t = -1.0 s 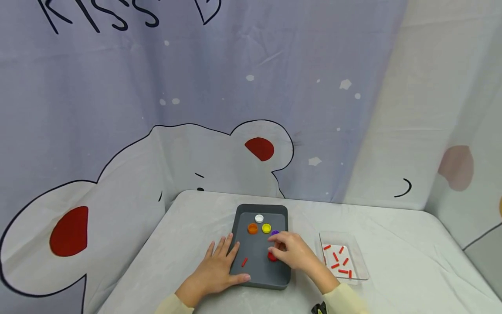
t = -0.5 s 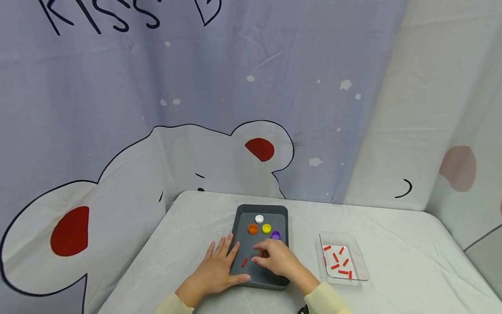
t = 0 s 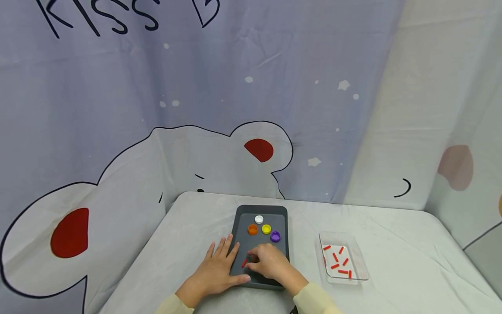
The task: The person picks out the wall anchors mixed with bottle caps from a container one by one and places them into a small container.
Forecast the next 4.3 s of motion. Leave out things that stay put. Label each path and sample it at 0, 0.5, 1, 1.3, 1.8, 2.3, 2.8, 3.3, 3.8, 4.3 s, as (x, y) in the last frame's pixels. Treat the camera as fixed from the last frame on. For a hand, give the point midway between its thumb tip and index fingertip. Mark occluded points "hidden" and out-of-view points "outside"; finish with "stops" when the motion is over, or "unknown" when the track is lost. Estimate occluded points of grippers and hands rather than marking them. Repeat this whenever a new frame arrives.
small red wall anchor: (244, 263) (244, 263) (244, 263) (244, 263) hidden hidden hidden hidden (258, 251) (276, 244)
right hand: (244, 259) (243, 263) (243, 267) (243, 267) (241, 265) (241, 265) (242, 263) (246, 263) (254, 254) (273, 244)

